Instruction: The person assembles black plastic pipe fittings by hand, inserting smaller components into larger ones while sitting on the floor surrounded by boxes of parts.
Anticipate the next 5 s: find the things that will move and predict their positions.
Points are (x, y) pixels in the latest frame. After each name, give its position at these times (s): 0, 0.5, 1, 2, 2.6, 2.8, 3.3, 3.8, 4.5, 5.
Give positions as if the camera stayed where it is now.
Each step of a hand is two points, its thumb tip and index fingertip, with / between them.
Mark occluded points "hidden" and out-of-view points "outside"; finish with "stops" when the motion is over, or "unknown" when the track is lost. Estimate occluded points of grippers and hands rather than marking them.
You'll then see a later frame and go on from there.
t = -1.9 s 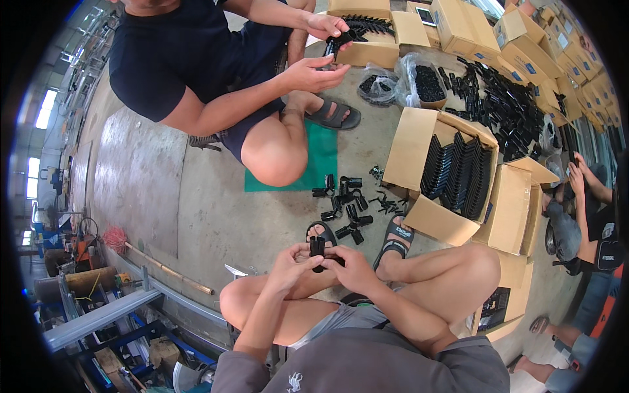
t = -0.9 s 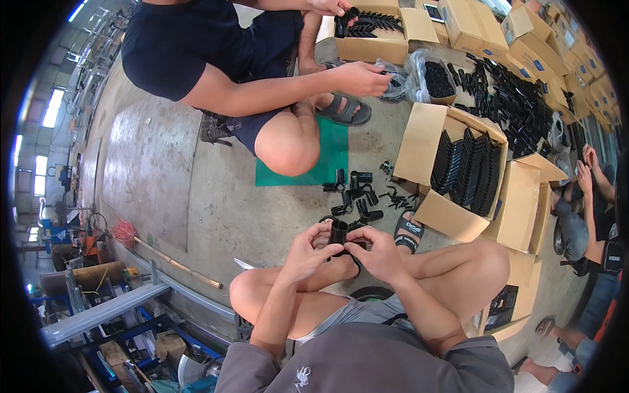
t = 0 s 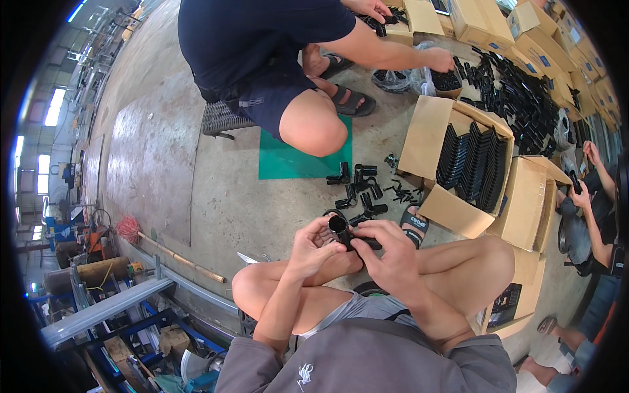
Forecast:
black pipe joint fitting: (346, 234) (347, 220) (351, 231) (350, 231) (347, 235) (348, 236) (346, 239) (352, 243) (346, 256) (343, 241)
left hand: (345, 249)/(341, 220) (352, 232)/(342, 209) (357, 243)/(337, 227) (350, 242)/(334, 236) (340, 246)/(325, 239) (340, 246)/(323, 238) (343, 253)/(322, 240) (345, 258)/(327, 244) (338, 259)/(339, 237) (336, 251)/(338, 226)
right hand: (358, 243)/(361, 233) (359, 229)/(358, 225) (355, 234)/(347, 226) (359, 238)/(357, 231) (356, 243)/(355, 236) (358, 243)/(357, 236) (356, 247)/(357, 239) (352, 256)/(357, 226) (352, 265)/(354, 242) (356, 248)/(358, 236)

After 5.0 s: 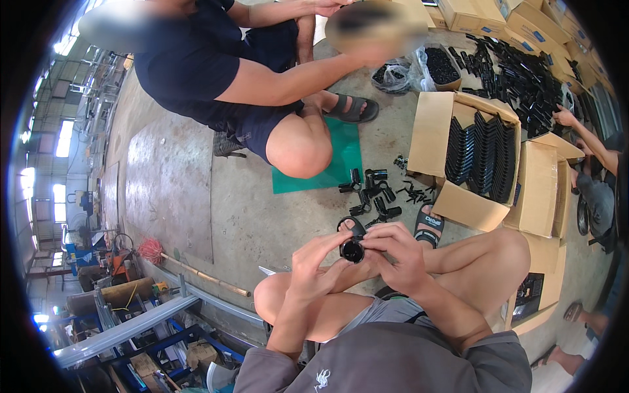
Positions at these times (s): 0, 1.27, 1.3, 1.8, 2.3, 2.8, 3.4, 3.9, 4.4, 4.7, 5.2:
black pipe joint fitting: (353, 249) (366, 225) (366, 224) (364, 224) (362, 225) (360, 224) (359, 223) (358, 223) (363, 229) (368, 236) (363, 241)
left hand: (348, 258)/(346, 234) (366, 229)/(356, 219) (364, 230)/(354, 220) (363, 229)/(353, 219) (358, 228)/(350, 219) (356, 229)/(348, 221) (355, 229)/(347, 220) (350, 229)/(342, 221) (358, 242)/(347, 225) (368, 249)/(364, 223) (359, 256)/(355, 233)
right hand: (366, 254)/(367, 242) (375, 227)/(373, 225) (374, 227)/(372, 225) (371, 226)/(370, 223) (369, 229)/(366, 227) (369, 227)/(367, 223) (368, 229)/(366, 225) (372, 222)/(372, 211) (367, 235)/(369, 215) (366, 242)/(370, 221) (363, 254)/(363, 230)

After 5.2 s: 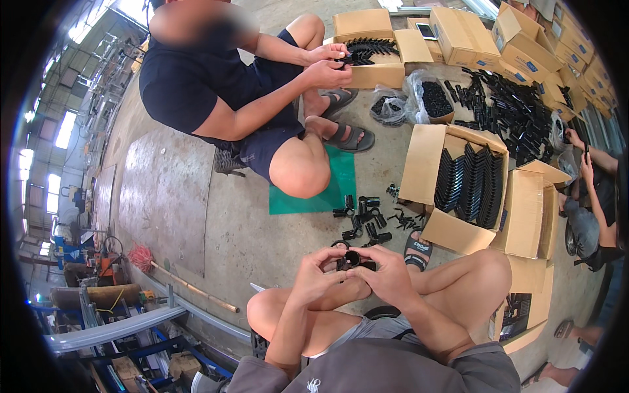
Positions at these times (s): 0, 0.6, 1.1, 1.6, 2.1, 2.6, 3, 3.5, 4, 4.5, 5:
black pipe joint fitting: (354, 260) (338, 256) (349, 265) (365, 300) (355, 270) (348, 255) (349, 251) (350, 255) (348, 260) (348, 262) (356, 251)
small black bolt: hidden hidden hidden hidden (397, 217) (385, 216) (356, 244) (355, 244) (353, 248) (355, 251) hidden
left hand: (350, 274)/(347, 253) (330, 249)/(337, 246) (342, 254)/(340, 242) (361, 302)/(372, 300) (349, 267)/(361, 260) (343, 253)/(351, 242) (346, 250)/(350, 240) (349, 250)/(353, 243) (343, 249)/(350, 245) (349, 249)/(351, 251) (362, 252)/(353, 247)
right hand: (354, 271)/(354, 249) (353, 268)/(350, 248) (360, 268)/(357, 256) (371, 301)/(356, 289) (399, 223)/(403, 216) (388, 217)/(389, 215) (362, 245)/(363, 240) (362, 249)/(360, 242) (361, 250)/(360, 244) (360, 248)/(358, 248) (368, 250)/(367, 245)

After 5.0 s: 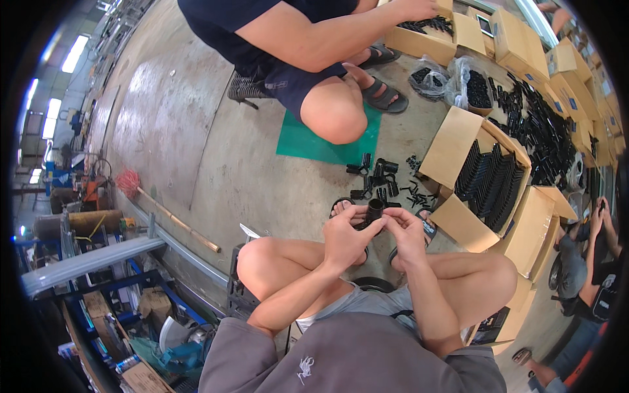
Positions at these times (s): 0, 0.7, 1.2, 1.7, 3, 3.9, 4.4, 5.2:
black pipe joint fitting: (372, 215) (380, 214) (380, 214) (382, 215) (371, 213) (424, 224) (421, 214) (400, 220)
left hand: (381, 218)/(370, 210) (386, 220)/(372, 207) (387, 221)/(372, 209) (388, 221)/(372, 211) (374, 208)/(375, 214) (406, 178)/(407, 176) (406, 192)/(403, 195) (395, 219)/(398, 216)
right hand: (385, 217)/(384, 211) (386, 217)/(384, 211) (391, 215)/(389, 210) (391, 217)/(389, 212) (374, 224)/(383, 209) (435, 223)/(427, 219) (430, 212)/(431, 204) (407, 223)/(415, 209)

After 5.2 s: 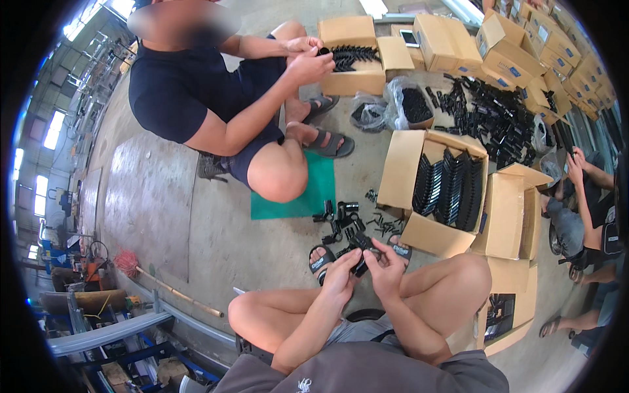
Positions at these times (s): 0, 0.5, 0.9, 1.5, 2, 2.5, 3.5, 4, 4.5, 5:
black pipe joint fitting: (362, 253) (358, 259) (361, 262) (354, 264) (357, 265) (354, 266) (351, 267) (348, 265) (351, 259) (342, 256)
left hand: (357, 253)/(361, 249) (351, 261)/(356, 257) (353, 262)/(359, 261) (350, 264)/(354, 267) (348, 267)/(350, 268) (347, 266)/(349, 268) (344, 268)/(347, 268) (341, 266)/(348, 263) (345, 252)/(348, 247) (345, 262)/(341, 247)
right hand: (367, 254)/(373, 238) (360, 258)/(364, 245) (362, 258)/(365, 248) (355, 260)/(358, 251) (354, 261)/(358, 252) (352, 260)/(357, 251) (349, 263)/(353, 252) (348, 262)/(353, 250) (356, 258)/(357, 245) (351, 264)/(351, 247)

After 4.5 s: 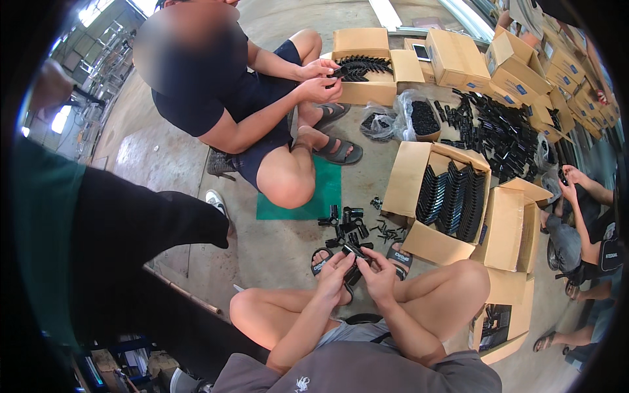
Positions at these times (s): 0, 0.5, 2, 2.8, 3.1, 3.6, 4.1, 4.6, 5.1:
black pipe joint fitting: (355, 261) (347, 257) (360, 272) (345, 276) (352, 271) (337, 256) (318, 253) (300, 261) (302, 241)
left hand: (350, 254)/(352, 250) (349, 263)/(346, 249) (362, 275)/(361, 268) (352, 283)/(349, 273) (359, 275)/(357, 269) (327, 257)/(327, 236) (323, 261)/(326, 254) (298, 268)/(309, 260) (304, 252)/(312, 240)
right hand: (359, 260)/(362, 249) (355, 266)/(356, 249) (360, 254)/(341, 260) (349, 269)/(350, 268) (355, 255)/(368, 268) (354, 251)/(353, 258) (344, 255)/(337, 266) (353, 273)/(354, 273) (362, 261)/(362, 260)

